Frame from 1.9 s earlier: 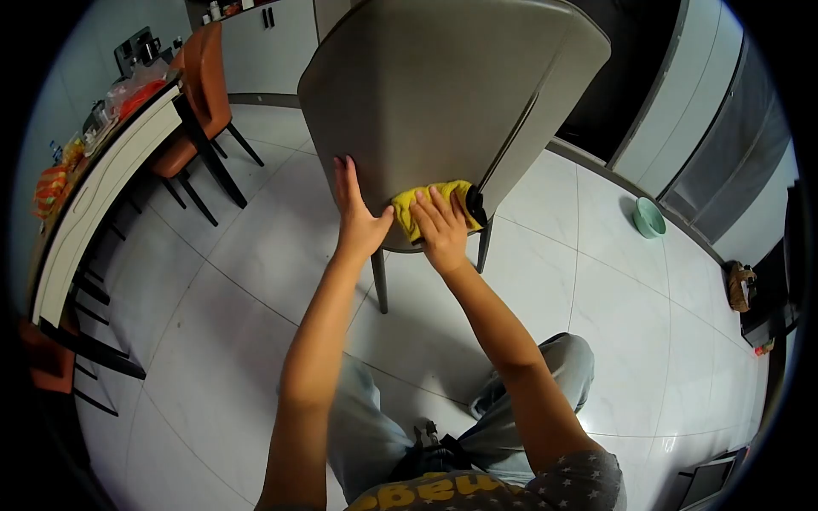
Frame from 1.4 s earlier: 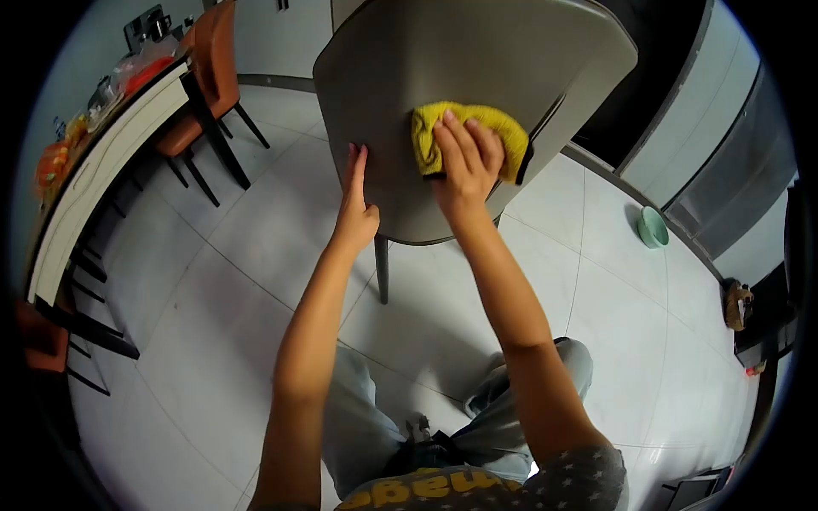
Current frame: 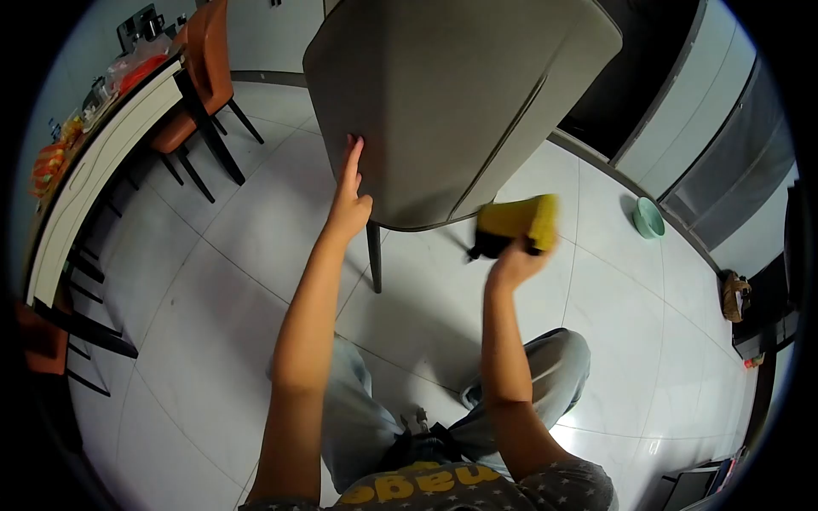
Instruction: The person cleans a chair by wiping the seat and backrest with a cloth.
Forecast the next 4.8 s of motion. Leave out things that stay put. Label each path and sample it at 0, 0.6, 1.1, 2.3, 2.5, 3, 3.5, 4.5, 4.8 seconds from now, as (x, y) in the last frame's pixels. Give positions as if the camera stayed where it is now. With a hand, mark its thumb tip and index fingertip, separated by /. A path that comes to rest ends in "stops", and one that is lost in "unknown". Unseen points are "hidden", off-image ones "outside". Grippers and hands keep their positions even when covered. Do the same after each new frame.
yellow cleaning cloth with black trim: (515, 225) (504, 103) (445, 226) (496, 183) (505, 89) (411, 198) (422, 218) (489, 233) (489, 227)
right hand: (526, 223)/(546, 218) (482, 107)/(479, 84) (434, 238)/(425, 222) (501, 196)/(517, 162) (474, 115)/(478, 57) (399, 210)/(391, 190) (419, 232)/(416, 216) (489, 239)/(507, 225) (502, 224)/(511, 221)

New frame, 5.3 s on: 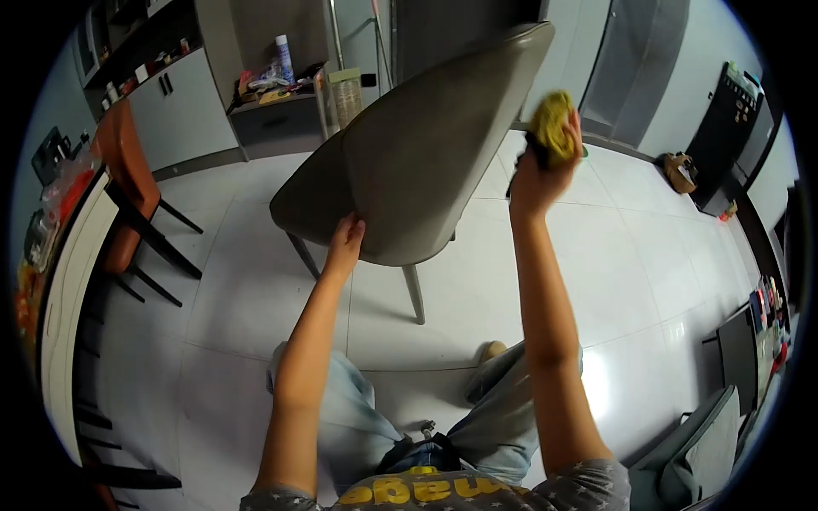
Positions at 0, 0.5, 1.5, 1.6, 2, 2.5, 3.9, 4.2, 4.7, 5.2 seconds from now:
yellow cleaning cloth with black trim: (551, 129) (441, 181) (461, 200) (486, 175) (461, 196) (541, 50) (441, 149) (435, 119) (406, 214) (418, 197)
gray leather chair: (403, 172) (398, 170) (416, 163) (417, 163) (420, 157) (419, 159) (408, 161) (399, 162) (408, 163) (406, 158)
left hand: (362, 221)/(360, 210) (369, 219)/(366, 214) (386, 220)/(379, 201) (388, 220)/(381, 200) (386, 221)/(377, 203) (385, 219)/(379, 201) (380, 231)/(385, 199) (375, 231)/(382, 197) (363, 217)/(378, 202) (355, 204)/(378, 205)
right hand: (530, 142)/(560, 123) (424, 200)/(417, 171) (466, 213)/(456, 193) (492, 193)/(496, 161) (450, 204)/(444, 179) (529, 76)/(546, 36) (459, 168)/(450, 129) (403, 125)/(393, 101) (399, 225)/(389, 207) (394, 209)/(386, 187)

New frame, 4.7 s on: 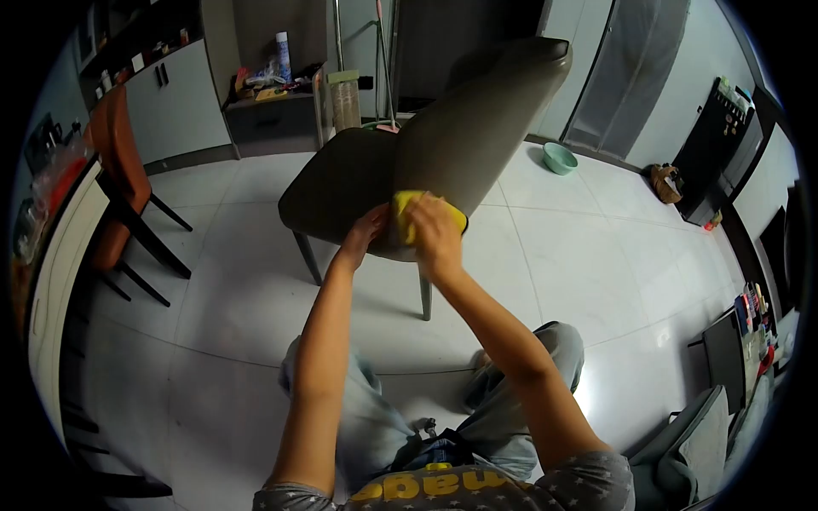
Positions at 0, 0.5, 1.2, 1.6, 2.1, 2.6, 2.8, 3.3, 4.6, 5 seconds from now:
yellow cleaning cloth with black trim: (426, 216) (437, 200) (429, 226) (436, 215) (419, 261) (412, 244) (413, 258) (440, 233) (457, 252) (431, 260)
left hand: (376, 217)/(390, 204) (369, 204)/(388, 207) (373, 206)/(390, 205) (369, 204)/(389, 205) (370, 204)/(391, 205) (370, 204)/(388, 207) (380, 208)/(393, 206) (407, 215)/(394, 205) (410, 222)/(392, 203) (402, 223)/(394, 206)
right hand: (418, 226)/(410, 208) (412, 210)/(406, 188) (409, 235)/(405, 218) (424, 227)/(420, 204) (404, 272)/(399, 257) (392, 253)/(385, 238) (394, 269)/(388, 255) (421, 242)/(414, 231) (459, 263)/(459, 248) (430, 275)/(430, 255)

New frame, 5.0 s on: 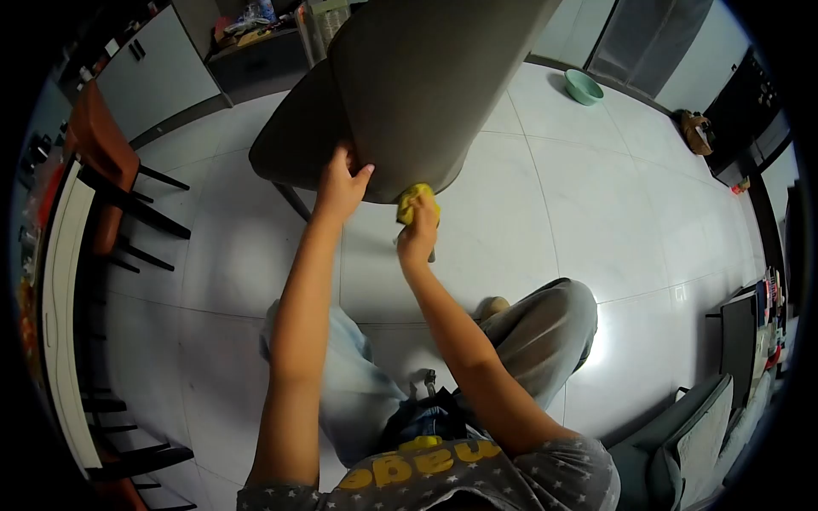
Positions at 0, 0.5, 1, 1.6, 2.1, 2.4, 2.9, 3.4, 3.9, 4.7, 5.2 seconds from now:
yellow cleaning cloth with black trim: (417, 204) (426, 199) (396, 203) (371, 195) (392, 271) (432, 256) (458, 192) (357, 260) (428, 250) outside outside
gray leather chair: (390, 100) (386, 99) (385, 98) (386, 97) (387, 94) (394, 91) (399, 88) (360, 65) (363, 76) (393, 36) (404, 31)
left hand: (370, 165)/(360, 144) (368, 164)/(357, 145) (347, 172)/(358, 145) (346, 169)/(358, 140) (362, 180)/(350, 141) (396, 174)/(351, 140) (382, 179)/(346, 150) (278, 190)/(231, 181) (370, 12)/outside outside unknown
right hand: (417, 223)/(415, 200) (416, 207)/(406, 195) (376, 216)/(368, 198) (353, 212)/(347, 194) (404, 277)/(394, 262) (435, 249)/(440, 225) (457, 188)/(473, 137) (365, 261)/(352, 196) (439, 223)/(417, 211) unknown

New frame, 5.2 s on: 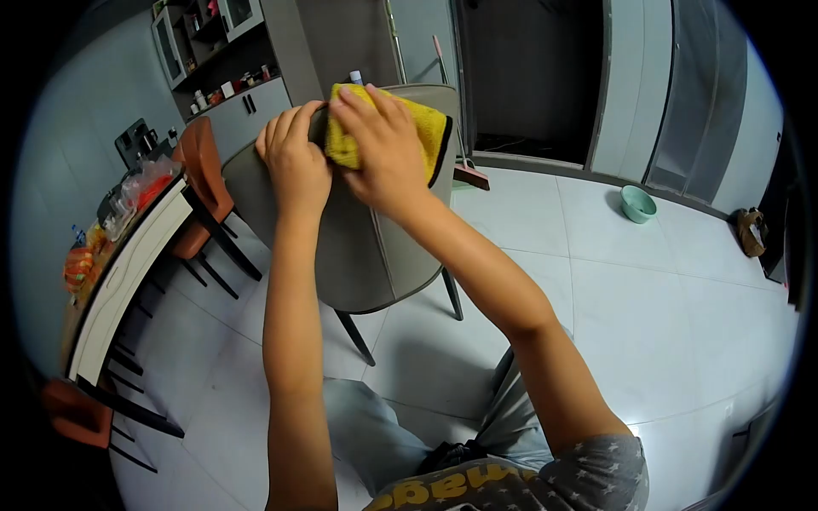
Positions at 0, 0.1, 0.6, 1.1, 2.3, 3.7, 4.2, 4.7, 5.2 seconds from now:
yellow cleaning cloth with black trim: (389, 132) (389, 128) (439, 106) (423, 119) (464, 143) (450, 134) (472, 276) (465, 283) (467, 284)
gray leather chair: (360, 215) (360, 215) (364, 198) (372, 195) (377, 201) (379, 201) (373, 219) stops
left hand: (305, 139)/(317, 106) (302, 140)/(316, 105) (302, 146)/(322, 104) (303, 137)/(315, 107) (308, 142)/(318, 107) (312, 142)/(316, 107) (438, 282)/(444, 260) (467, 287)/(448, 266) (437, 272)/(438, 280)
right hand: (360, 151)/(351, 96) (346, 153)/(329, 103) (413, 113)/(436, 74) (401, 135)/(404, 88) (470, 158)/(476, 121) (456, 153)/(459, 116) (488, 245)/(469, 246) (475, 259)/(460, 263) (488, 267)/(492, 265)

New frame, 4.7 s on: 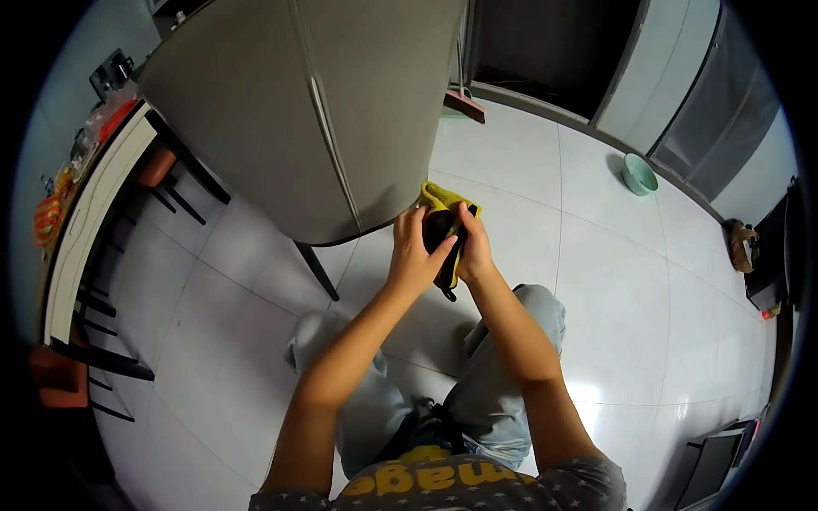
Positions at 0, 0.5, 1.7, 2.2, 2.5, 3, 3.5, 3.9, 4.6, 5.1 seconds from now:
yellow cleaning cloth with black trim: (446, 230) (449, 230) (426, 236) (428, 245) (433, 258) (421, 232) (421, 239) (433, 230) outside (409, 110)
left hand: (448, 236)/(427, 207) (413, 211)/(413, 221) (384, 217)/(384, 215) (373, 220)/(383, 207) (404, 233)/(412, 231) (419, 223)/(411, 209) (402, 214)/(405, 208) (424, 224)/(422, 224) outside outside
right hand: (463, 202)/(443, 204) (477, 213)/(482, 212) (471, 230)/(471, 216) (480, 221)/(479, 208) (462, 234)/(465, 215) (442, 247)/(437, 211) (437, 241)/(443, 237) (419, 255)/(444, 208) outside (392, 123)/(376, 102)

